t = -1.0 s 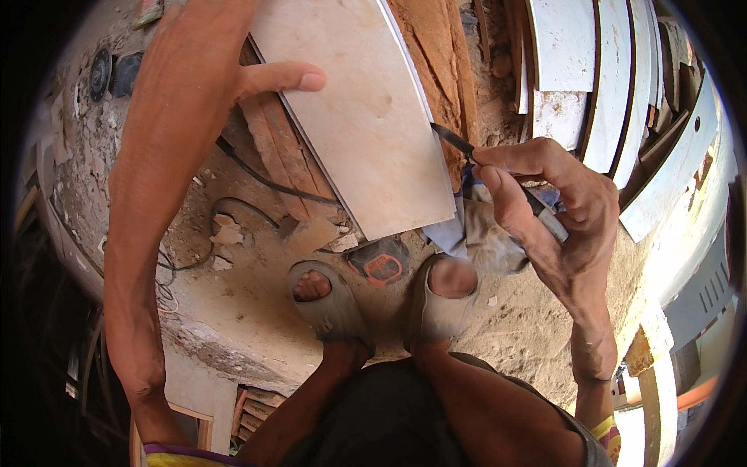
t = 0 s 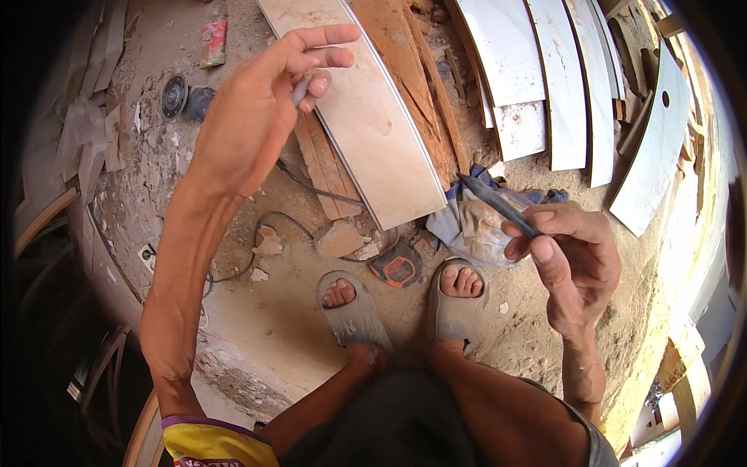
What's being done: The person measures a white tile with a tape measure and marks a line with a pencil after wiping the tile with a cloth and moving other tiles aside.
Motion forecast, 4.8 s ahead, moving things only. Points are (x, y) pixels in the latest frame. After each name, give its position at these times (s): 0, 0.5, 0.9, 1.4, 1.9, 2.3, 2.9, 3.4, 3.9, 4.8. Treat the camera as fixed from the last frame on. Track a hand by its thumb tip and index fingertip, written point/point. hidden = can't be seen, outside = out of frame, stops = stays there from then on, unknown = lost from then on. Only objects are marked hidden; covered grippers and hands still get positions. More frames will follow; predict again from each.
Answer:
black marker pen: (500, 204) (402, 207) (391, 206) (384, 214) (369, 212) (302, 293) (277, 278) (264, 270) stops
small white pen cap: (301, 90) (278, 182) (272, 215) (260, 222) (300, 253) (249, 348) (250, 272) (253, 248) stops
long beige tile: (356, 99) (356, 99) (356, 99) (356, 99) (356, 99) (356, 99) (356, 99) (344, 67) (338, 75) (170, 293)
left hand: (331, 67)/(338, 36) (252, 118)/(287, 66) (219, 144)/(250, 80) (202, 159)/(227, 95) (252, 221)/(264, 128) (215, 335)/(209, 268) (255, 251)/(251, 237) outside outside (111, 218)/(119, 211)
right hand: (525, 245)/(529, 221) (433, 273)/(418, 250) (416, 285)/(402, 257) (411, 301)/(397, 271) (391, 299)/(377, 261) (319, 354)/(298, 334) (396, 214)/(429, 184) (438, 228)/(425, 219) (431, 228)/(419, 226) (254, 166)/(255, 122)

